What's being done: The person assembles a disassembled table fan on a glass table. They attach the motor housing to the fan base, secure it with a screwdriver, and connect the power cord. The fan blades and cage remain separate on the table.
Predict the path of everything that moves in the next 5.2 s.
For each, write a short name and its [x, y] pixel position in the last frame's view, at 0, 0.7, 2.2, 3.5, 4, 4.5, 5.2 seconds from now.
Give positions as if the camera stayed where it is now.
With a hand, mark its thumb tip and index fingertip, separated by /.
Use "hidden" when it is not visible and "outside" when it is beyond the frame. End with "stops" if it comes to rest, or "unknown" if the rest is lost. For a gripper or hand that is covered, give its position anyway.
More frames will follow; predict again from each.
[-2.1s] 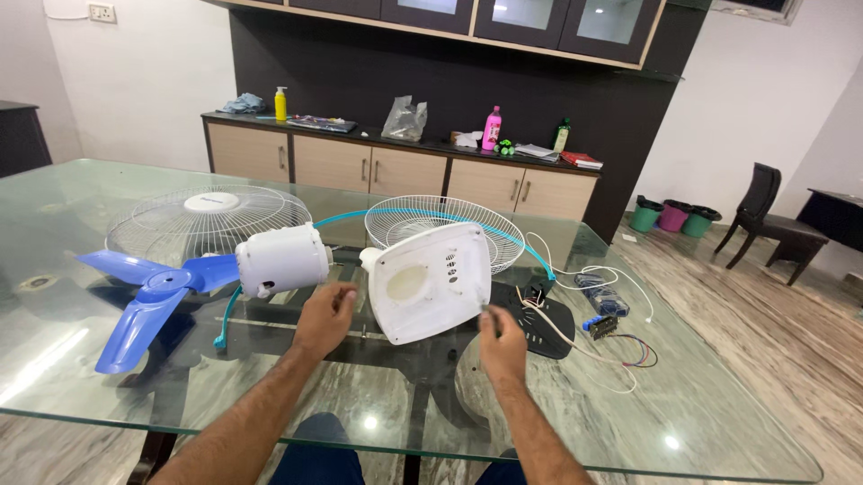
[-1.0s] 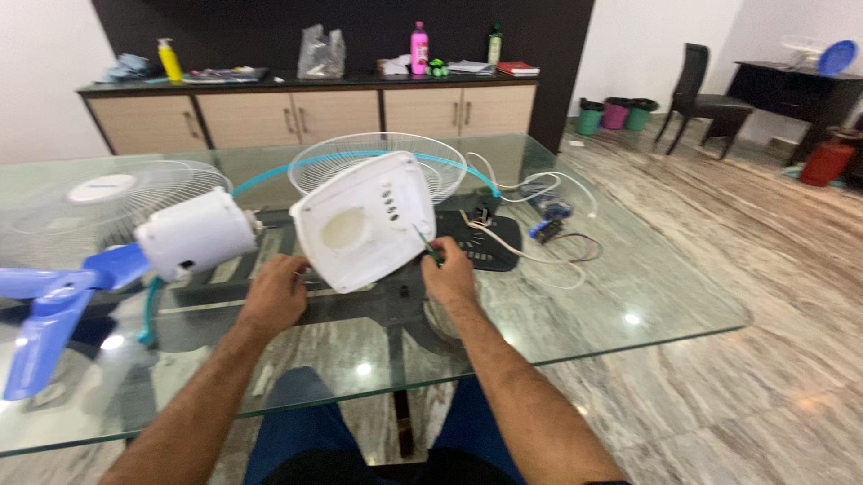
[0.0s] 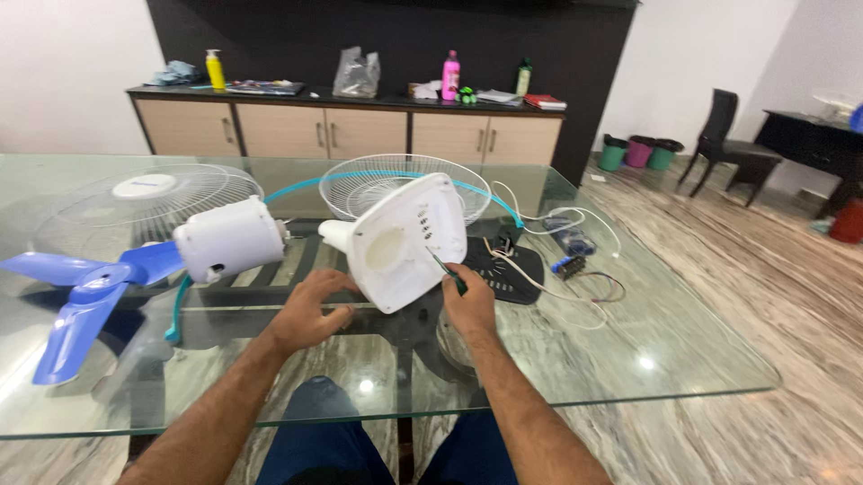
white fan base with stand: [402, 242] [402, 242] [441, 235] [463, 234] [448, 232] [455, 229] [457, 231]
green-handled screwdriver: [449, 272] [452, 273] [460, 280] [485, 282] [472, 282] [471, 284] [449, 289]
small metal bolt: hidden [343, 275] [409, 286] hidden hidden hidden hidden
left hand: [350, 309]/[357, 287] [338, 280]/[334, 267] [394, 329]/[412, 303] [365, 285]/[363, 241] [340, 286]/[351, 276] [277, 249]/[251, 206] [241, 278]/[202, 221]
right hand: [446, 276]/[449, 265] [447, 279]/[449, 269] [441, 280]/[451, 271] [471, 277]/[488, 268] [458, 283]/[464, 276] [461, 280]/[471, 265] [440, 289]/[441, 291]

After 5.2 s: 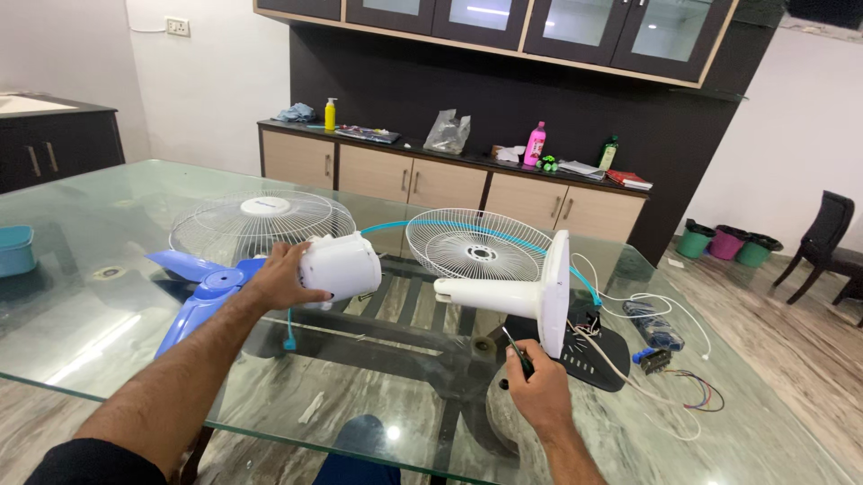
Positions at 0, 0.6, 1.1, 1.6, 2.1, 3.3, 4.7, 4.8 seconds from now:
white fan motor housing: [338, 267] [368, 271] [380, 283] stops
teal plastic cage ring: [418, 224] [418, 224] [418, 224] [426, 221] [443, 213] [363, 54] [475, 168] [482, 149]
green-handled screwdriver: [519, 353] [520, 352] [518, 357] [519, 354] [514, 353] [521, 351] [633, 361] [628, 358]
left hand: [325, 300]/[305, 243] [382, 299]/[344, 255] [351, 272]/[330, 257] [326, 297]/[319, 311] [328, 264]/[325, 275] [352, 143]/[362, 139] [351, 282]/[363, 281] [349, 273]/[359, 264]
right hand: [510, 351]/[510, 353] [511, 352]/[511, 356] [510, 354]/[511, 358] [509, 355]/[510, 358] [507, 352]/[507, 357] [513, 351]/[513, 354] [621, 358]/[640, 351] [616, 353]/[630, 348]

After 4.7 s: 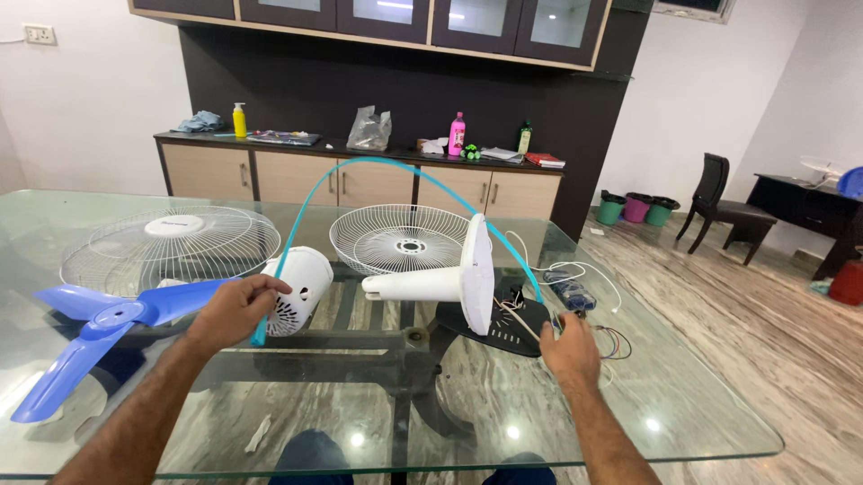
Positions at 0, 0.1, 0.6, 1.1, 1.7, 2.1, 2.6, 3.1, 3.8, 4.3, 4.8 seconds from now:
teal plastic cage ring: [384, 160] [387, 141] [264, 26] outside [331, 11] [463, 6] [442, 20] [348, 58] [317, 203] [266, 218] [263, 201]
green-handled screwdriver: [557, 325] [552, 323] [572, 286] [595, 243] [586, 184] [527, 221] [519, 228] [469, 269] [412, 314] [415, 322] [410, 329]
left hand: [273, 293]/[287, 290] [268, 283]/[280, 273] [220, 221]/[211, 187] [212, 236]/[204, 210] [336, 294]/[344, 282] [410, 331]/[415, 308] [376, 326]/[385, 317] [363, 321]/[364, 314] [366, 329]/[364, 307] [368, 328]/[355, 282] [363, 274]/[346, 238]
right hand: [547, 324]/[562, 315] [541, 320]/[553, 314] [534, 264]/[597, 250] [581, 234]/[571, 243] [562, 193]/[540, 210] [506, 214]/[494, 227] [498, 212]/[492, 219] [382, 296]/[401, 294] [405, 312]/[394, 325] [395, 322]/[395, 315] [392, 333]/[388, 331]

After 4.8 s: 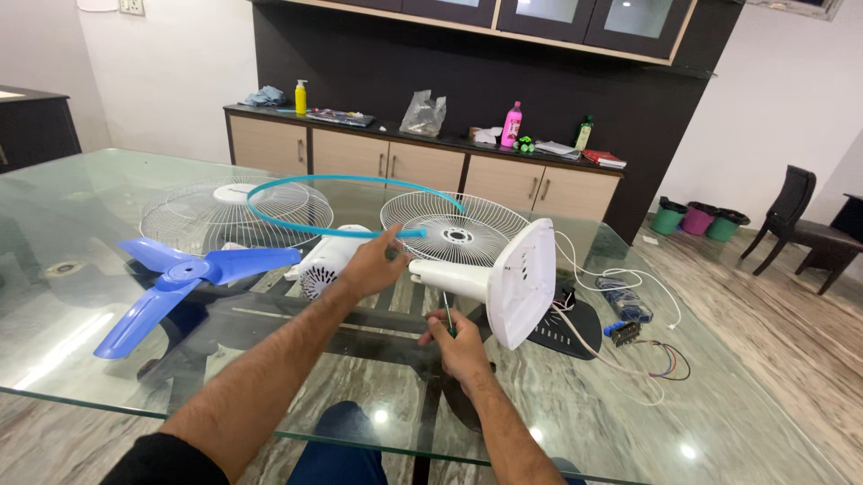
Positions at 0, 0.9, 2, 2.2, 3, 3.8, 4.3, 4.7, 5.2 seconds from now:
white fan motor housing: [332, 263] [332, 249] [347, 253] [319, 254] stops
teal plastic cage ring: [317, 178] [294, 173] stops
green-handled screwdriver: [449, 318] [446, 315] [444, 314] [450, 311] [445, 310] [424, 293] [425, 304] [440, 301] [451, 294]
left hand: [407, 258]/[393, 221] [340, 272]/[324, 226] [358, 292]/[361, 246] [387, 314]/[398, 281] [420, 321]/[421, 293] [419, 314]/[422, 283] [413, 311]/[419, 291] [429, 314]/[428, 289] [437, 327]/[439, 299]
right hand: [431, 319]/[427, 317] [431, 317]/[424, 318] [435, 317]/[433, 320] [439, 312]/[439, 306] [438, 309]/[442, 298] [430, 307]/[433, 293] [426, 318]/[430, 303] [442, 314]/[445, 300] [448, 308]/[456, 307]

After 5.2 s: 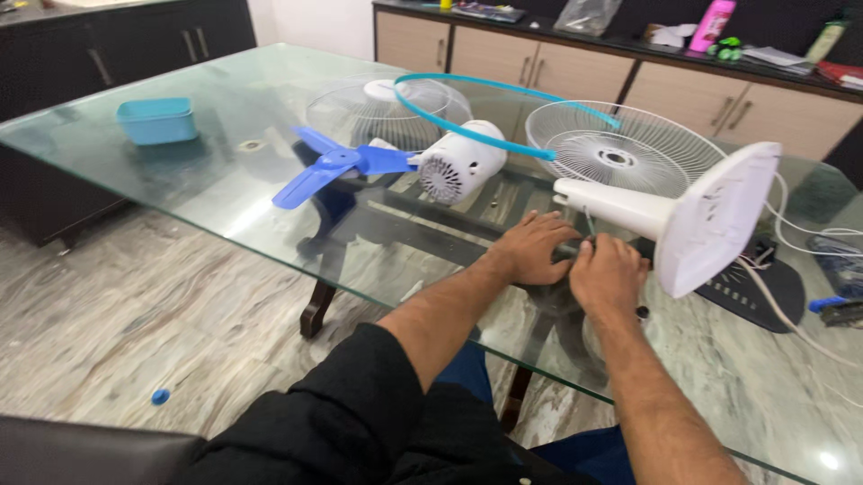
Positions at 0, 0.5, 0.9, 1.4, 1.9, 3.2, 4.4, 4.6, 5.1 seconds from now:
white fan base with stand: [694, 218] [694, 218] [694, 218] [675, 228] [689, 225] [734, 231] stops
white fan motor housing: [461, 162] [461, 162] [461, 162] [461, 162] [461, 162] [509, 182] [532, 192] [549, 204] [547, 217]
green-handled screwdriver: [591, 232] [572, 233] [591, 235] [631, 243] [628, 246] [613, 242] stops
left hand: [568, 264]/[575, 234] [563, 266]/[569, 224] [538, 251]/[567, 219] [627, 225]/[622, 210] [527, 182]/[521, 181] [509, 217]/[509, 164] [546, 233]/[528, 174] [574, 246]/[550, 181] [477, 179]/[465, 182]
right hand: [585, 246]/[594, 248] [579, 242]/[578, 227] [585, 234]/[590, 226] [622, 234]/[627, 224] [609, 247]/[662, 231] [602, 245]/[612, 235] [599, 250]/[602, 239] [599, 252]/[606, 240] [605, 255]/[606, 249]

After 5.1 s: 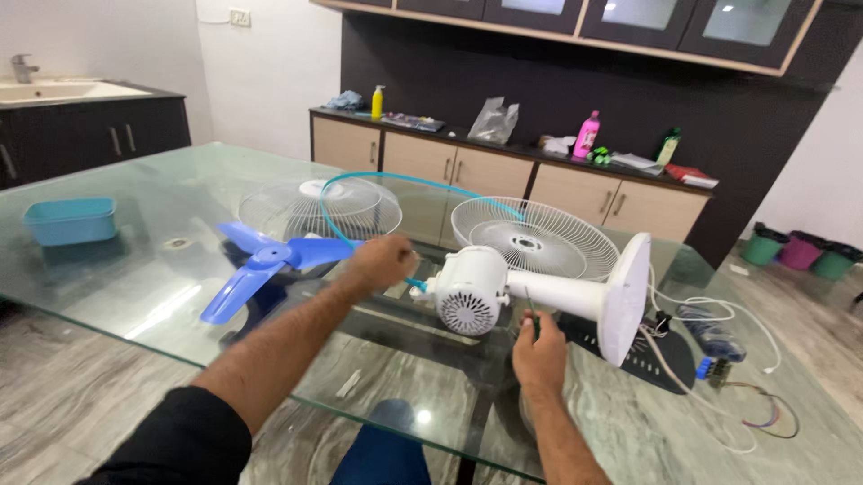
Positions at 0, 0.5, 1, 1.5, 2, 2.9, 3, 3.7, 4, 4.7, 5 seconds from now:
white fan base with stand: [607, 299] [607, 299] [607, 299] [607, 299] [607, 299] [607, 299] [607, 299] [607, 299] [611, 290] [593, 295] [585, 295]
white fan motor housing: [471, 290] [471, 290] [471, 290] [471, 290] [471, 290] [471, 290] [471, 290] [466, 285] [459, 282] [439, 267] [441, 266]
blue three-blade fan propeller: [272, 255] [283, 258] [289, 236] [383, 261] [402, 266] [413, 254] stops
green-handled screwdriver: [533, 317] [536, 323] [537, 320] [536, 321] [536, 318] [532, 323] [535, 322] [518, 316] [593, 313] [557, 336] [550, 340]
left hand: [413, 262]/[402, 264] [300, 282]/[286, 254] [299, 258]/[289, 236] [396, 280]/[389, 252] [404, 269]/[398, 246] [364, 291]/[376, 266] [371, 280]/[377, 256] [484, 312]/[476, 259] [473, 306]/[465, 258] [456, 292]/[446, 246] [451, 295]/[444, 246]
right hand: [528, 323]/[529, 317] [530, 327]/[529, 324] [532, 326]/[530, 323] [530, 325]/[531, 321] [528, 323]/[529, 318] [524, 328]/[525, 324] [527, 326]/[528, 322] [512, 314]/[524, 308] [586, 299]/[623, 298] [550, 332]/[563, 322] [540, 332]/[556, 323]

